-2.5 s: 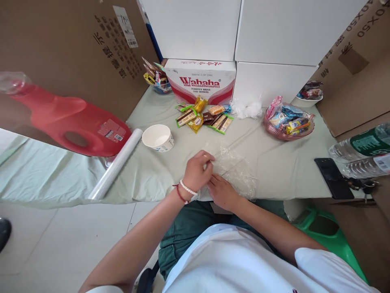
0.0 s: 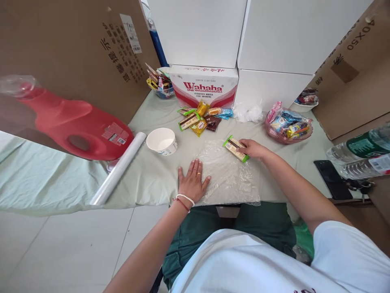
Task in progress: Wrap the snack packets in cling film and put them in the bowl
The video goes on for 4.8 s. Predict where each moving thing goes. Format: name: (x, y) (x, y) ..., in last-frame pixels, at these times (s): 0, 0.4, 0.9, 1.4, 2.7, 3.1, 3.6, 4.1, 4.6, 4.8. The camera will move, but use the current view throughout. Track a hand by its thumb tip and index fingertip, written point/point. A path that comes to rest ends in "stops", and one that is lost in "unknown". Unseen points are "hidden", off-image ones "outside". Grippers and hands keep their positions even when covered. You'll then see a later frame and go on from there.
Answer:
clear cling film sheet: (229, 175) (229, 176) (227, 176) (225, 176) (224, 159) (219, 159) (218, 166) (228, 163) (222, 163) (213, 162)
green-edged wafer packet: (236, 149) (218, 164) (221, 163) (218, 162) (221, 166) (221, 166) (216, 167) (217, 163) (220, 164) (214, 163)
left hand: (208, 176)/(204, 161) (209, 176)/(203, 161) (206, 178)/(202, 163) (199, 186)/(195, 169) (199, 152)/(198, 154) (200, 160)/(188, 149) (198, 160)/(196, 160) (223, 165)/(226, 165) (224, 178)/(226, 164) (224, 179)/(226, 174)
right hand: (236, 150)/(233, 147) (221, 163)/(216, 160) (224, 169)/(218, 159) (223, 168)/(216, 157) (246, 149)/(243, 150) (216, 147)/(218, 137) (222, 173)/(210, 173) (229, 175)/(219, 173) (237, 156)/(236, 156) (219, 157)/(217, 155)

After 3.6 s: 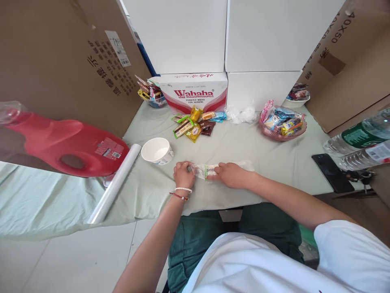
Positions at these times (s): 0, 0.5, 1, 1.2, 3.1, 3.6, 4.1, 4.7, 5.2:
clear cling film sheet: (216, 171) (225, 167) (220, 168) (210, 168) hidden hidden (278, 117) stops
green-edged wafer packet: (214, 172) (215, 167) (218, 168) (212, 168) hidden (267, 116) (278, 117) stops
clear cling film sheet: (235, 117) (235, 117) (235, 117) (235, 117) (235, 117) (235, 117) (236, 117) (229, 176) (229, 173)
left hand: (195, 167)/(194, 167) (221, 170)/(224, 169) (223, 182)/(224, 168) (223, 183)/(225, 178) (202, 181)/(201, 179) (192, 186)/(191, 181) (191, 188)/(192, 183) (233, 179)/(228, 177) (214, 173)/(214, 176)
right hand: (221, 177)/(209, 178) (228, 179)/(217, 178) (234, 159)/(234, 159) (216, 162)/(214, 159) unknown

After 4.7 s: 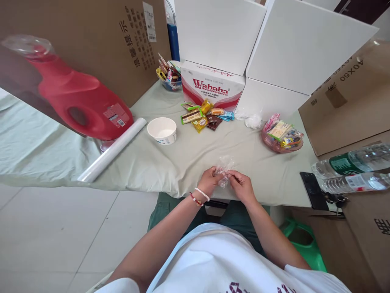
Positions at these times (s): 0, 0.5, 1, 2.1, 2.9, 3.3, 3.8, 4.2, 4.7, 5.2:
clear cling film sheet: (224, 169) (226, 168) (224, 166) (218, 176) (224, 163) (226, 164) (225, 168) (219, 168) (216, 170) (218, 173)
yellow snack packet: (200, 123) (200, 123) (200, 123) (200, 123) (200, 123) (200, 123) (200, 123) (200, 123) (197, 126) (228, 135)
left hand: (228, 172)/(223, 171) (211, 164)/(210, 167) (208, 163)/(207, 163) (194, 174)/(196, 162) (209, 161)/(209, 156) (220, 164)/(223, 155) (210, 163)/(213, 157) (205, 162)/(209, 153) stops
right hand: (227, 175)/(224, 176) (246, 178)/(244, 177) (256, 166)/(250, 165) (240, 167)/(241, 170) (242, 155)/(241, 157) (231, 167)/(225, 162) (242, 205)/(234, 203) (234, 181)/(228, 174) (202, 124)/(194, 118) (221, 139)/(226, 134)

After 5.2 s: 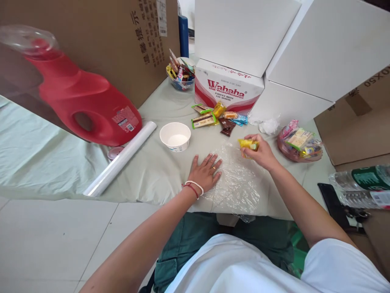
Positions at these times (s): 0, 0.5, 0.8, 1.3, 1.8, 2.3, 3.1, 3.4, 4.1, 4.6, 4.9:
clear cling film sheet: (236, 184) (234, 177) (236, 183) (233, 179) (235, 174) (230, 165) (231, 173) (228, 176) (226, 175) (229, 175) (243, 174)
yellow snack packet: (248, 144) (245, 186) (245, 171) (242, 177) (242, 177) (242, 177) (237, 176) (233, 177) (232, 175) (232, 176) (241, 176)
left hand: (220, 172)/(222, 161) (220, 174)/(219, 163) (220, 177)/(219, 164) (199, 202)/(215, 185) (214, 153)/(210, 158) (242, 206)/(252, 192) (225, 181)/(231, 175) (208, 177)/(204, 160) (212, 167)/(208, 176) (211, 177)/(211, 178) (238, 181)/(239, 175)
right hand: (241, 148)/(246, 142) (253, 192)/(243, 179) (246, 178)/(242, 164) (251, 220)/(246, 204) (261, 175)/(254, 175) (252, 164)/(250, 167) (239, 172)/(228, 170) (241, 184)/(227, 183) (238, 182)/(225, 180) (238, 183)/(226, 181) (242, 197)/(234, 190)

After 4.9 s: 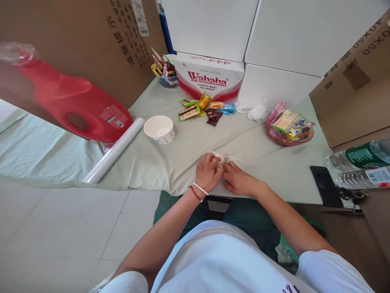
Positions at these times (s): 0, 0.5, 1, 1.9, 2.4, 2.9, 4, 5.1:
clear cling film sheet: (225, 160) (222, 159) (210, 154) (314, 116) (297, 107) hidden (299, 113) (299, 113)
yellow snack packet: (221, 162) (219, 158) (210, 154) (313, 116) (297, 106) (291, 112) (299, 113) (299, 113)
clear cling film sheet: (244, 107) (244, 107) (244, 107) (244, 107) (244, 107) (244, 107) (235, 145) (232, 179)
left hand: (219, 167)/(221, 161) (219, 175)/(222, 160) (214, 179)/(218, 168) (186, 177)/(188, 171) unknown
right hand: (224, 182)/(217, 177) (234, 164)/(234, 163) (214, 157)/(212, 154) (313, 124)/(315, 117) (297, 98)/(298, 97) (286, 110)/(288, 107) (237, 141)/(238, 142) (247, 170)/(247, 173)

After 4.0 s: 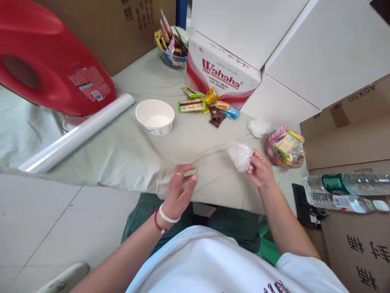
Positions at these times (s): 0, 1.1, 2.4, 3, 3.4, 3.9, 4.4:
clear cling film sheet: (241, 156) (234, 192) (244, 177) (233, 166) (216, 161) (217, 164) (215, 169)
left hand: (195, 177)/(196, 169) (219, 192)/(217, 191) (232, 192)/(230, 184) (218, 168)/(219, 172) (189, 155)/(190, 161) (201, 165)/(202, 157) (191, 167)/(194, 153)
right hand: (247, 154)/(245, 155) (251, 186)/(249, 188) (255, 175)/(251, 170) (233, 176)/(231, 178) (242, 169)/(243, 172) (240, 171)/(238, 173) (240, 143)/(238, 145)

